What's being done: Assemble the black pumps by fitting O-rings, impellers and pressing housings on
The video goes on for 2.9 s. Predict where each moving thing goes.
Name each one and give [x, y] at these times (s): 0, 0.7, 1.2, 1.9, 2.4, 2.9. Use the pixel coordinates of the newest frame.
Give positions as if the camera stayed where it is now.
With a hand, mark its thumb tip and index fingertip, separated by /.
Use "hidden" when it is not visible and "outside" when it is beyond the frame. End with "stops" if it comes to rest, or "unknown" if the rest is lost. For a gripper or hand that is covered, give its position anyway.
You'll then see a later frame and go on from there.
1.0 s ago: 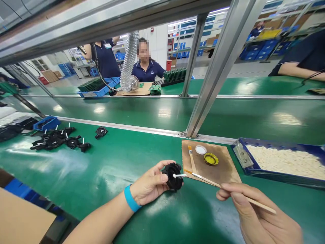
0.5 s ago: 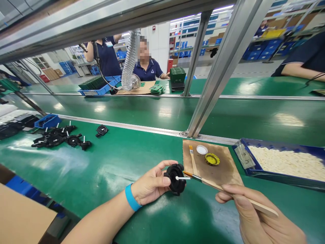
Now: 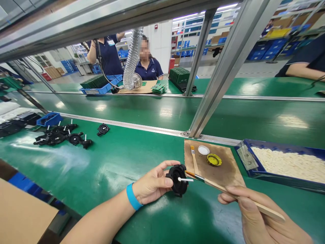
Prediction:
black pump cover with white shaft: [178, 180] [177, 178] [179, 182] [180, 185] [181, 189] [177, 183]
long wooden-handled brush: [233, 194] [231, 203] [226, 205] hidden hidden hidden
left hand: [173, 184]/[180, 163] [179, 194]/[174, 160] [182, 200]/[176, 162] [181, 202]/[180, 168] [177, 191]/[181, 175] [176, 191]/[178, 166]
right hand: [234, 192]/[223, 187] [231, 202]/[222, 198] [227, 205]/[216, 199] unknown

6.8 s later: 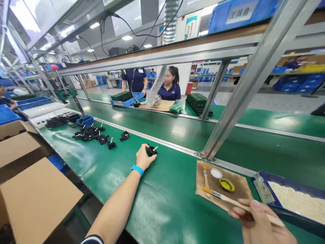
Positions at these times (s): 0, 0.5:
long wooden-handled brush: [241, 206] [258, 191]
left hand: [155, 153]/[149, 146] [162, 159]/[161, 153]
right hand: [249, 201]/[241, 202] [261, 192]/[253, 185]

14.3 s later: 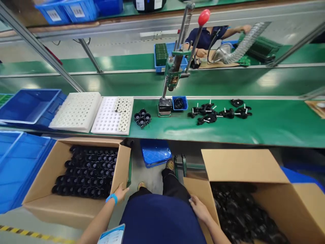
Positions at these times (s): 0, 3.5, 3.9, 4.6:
black cylindrical pump housing: [137, 117] [137, 117] [144, 122] [155, 131]
black cylindrical pump housing: [147, 117] [147, 122] [146, 117] [153, 122]
left hand: [130, 187]/[129, 184] [148, 125]/[146, 122] [145, 119]/[143, 119] [151, 125]/[154, 123]

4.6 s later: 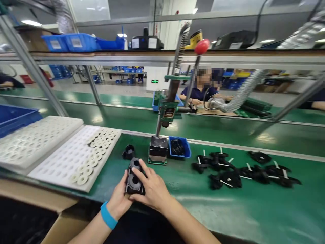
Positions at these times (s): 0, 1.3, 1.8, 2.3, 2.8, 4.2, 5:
black cylindrical pump housing: [134, 183] [132, 162] [129, 168] [123, 167] [121, 178] [131, 186] [134, 184]
black cylindrical pump housing: [135, 166] [144, 173] [144, 173] [144, 173] [143, 176] [159, 173] [147, 178]
left hand: [130, 170]/[135, 168] [129, 170]/[128, 162] [134, 174]/[128, 158] [124, 173]/[126, 160] [120, 185]/[128, 170] [137, 199]/[147, 179] [128, 165]/[139, 157]
right hand: [132, 197]/[132, 168] [140, 178]/[146, 158] [152, 183]/[157, 167] [146, 176]/[150, 164] [147, 176]/[141, 171] [160, 178]/[157, 169] [138, 192]/[139, 173]

